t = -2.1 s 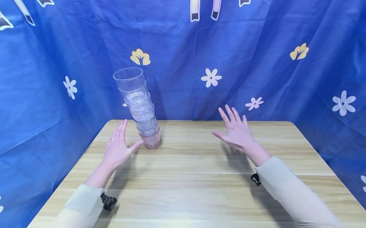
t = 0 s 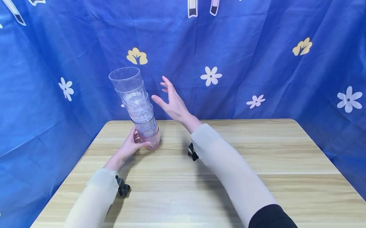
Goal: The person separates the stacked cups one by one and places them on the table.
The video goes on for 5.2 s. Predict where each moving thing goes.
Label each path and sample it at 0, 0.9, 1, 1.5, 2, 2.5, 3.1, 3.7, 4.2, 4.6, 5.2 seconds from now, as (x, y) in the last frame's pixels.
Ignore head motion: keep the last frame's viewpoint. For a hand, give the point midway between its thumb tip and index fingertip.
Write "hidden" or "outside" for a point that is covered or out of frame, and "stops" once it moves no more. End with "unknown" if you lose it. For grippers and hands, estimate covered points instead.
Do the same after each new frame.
clear glass cup: (127, 82) (127, 82) (127, 82) (127, 81) (127, 81) (129, 81) (130, 80) (128, 67) (131, 61) (153, 72) (180, 94)
right hand: (148, 85) (131, 82) (131, 81) (125, 77) (122, 77) (122, 77) (122, 76) (123, 63) (127, 57) (147, 67) (173, 90)

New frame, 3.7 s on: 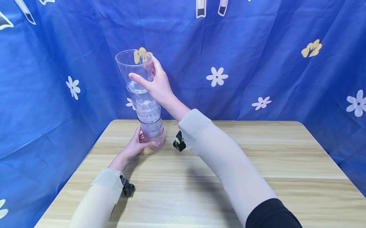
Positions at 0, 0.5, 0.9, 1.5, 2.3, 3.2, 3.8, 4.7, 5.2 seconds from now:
clear glass cup: (135, 68) (138, 63) (161, 74) (187, 96) (201, 118) (200, 132) (200, 133) (206, 134) (206, 134)
right hand: (130, 63) (134, 57) (154, 68) (179, 91) (193, 115) (191, 128) (191, 130) (190, 98) (173, 92)

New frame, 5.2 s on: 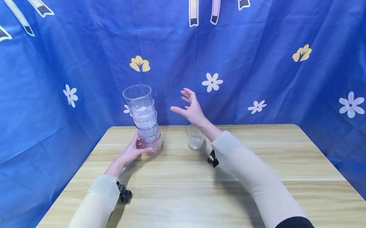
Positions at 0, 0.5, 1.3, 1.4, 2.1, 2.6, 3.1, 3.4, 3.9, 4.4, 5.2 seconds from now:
clear glass cup: (138, 98) (138, 98) (138, 98) (138, 98) (138, 98) (139, 96) (143, 87) (149, 86) (172, 91) (196, 105) (216, 121)
right hand: (169, 97) (155, 95) (138, 95) (137, 96) (133, 98) (133, 94) (137, 84) (143, 83) (166, 90) (190, 103) (210, 119)

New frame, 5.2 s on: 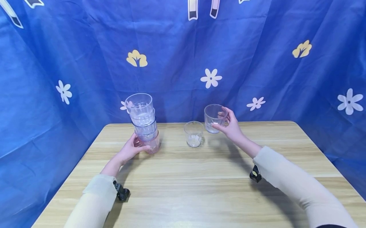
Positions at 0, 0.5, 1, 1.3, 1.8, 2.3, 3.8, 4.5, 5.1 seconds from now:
clear glass cup: (215, 118) (217, 130) (216, 133) (214, 134) (213, 134) stops
right hand: (208, 116) (210, 128) (209, 131) (208, 132) (207, 132) (210, 127) (147, 101) (133, 105) (132, 104)

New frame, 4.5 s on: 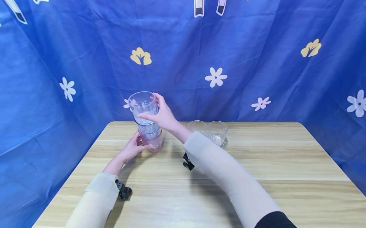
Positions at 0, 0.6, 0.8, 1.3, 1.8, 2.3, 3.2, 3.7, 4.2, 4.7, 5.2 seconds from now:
clear faceted glass cup: (144, 104) (143, 105) (144, 105) (145, 102) (150, 97) (175, 110) (229, 120) (245, 121) (243, 131) (240, 134) (238, 135)
right hand: (137, 103) (136, 102) (136, 103) (138, 100) (145, 94) (169, 107) (226, 118) (240, 120) (239, 128) (235, 132) (233, 133)

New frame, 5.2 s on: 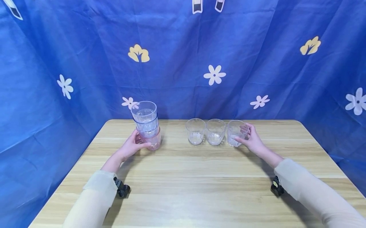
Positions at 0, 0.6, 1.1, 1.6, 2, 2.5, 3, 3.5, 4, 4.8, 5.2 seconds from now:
clear ribbed glass cup: (145, 113) (145, 113) (145, 113) (145, 113) (145, 113) (145, 113) (145, 113) (144, 113) (144, 113) (144, 111) (148, 103)
right hand: (232, 132) (232, 130) (233, 117) (199, 111) (173, 109) (151, 113) (141, 110) (138, 111) (137, 112) (137, 109) (142, 100)

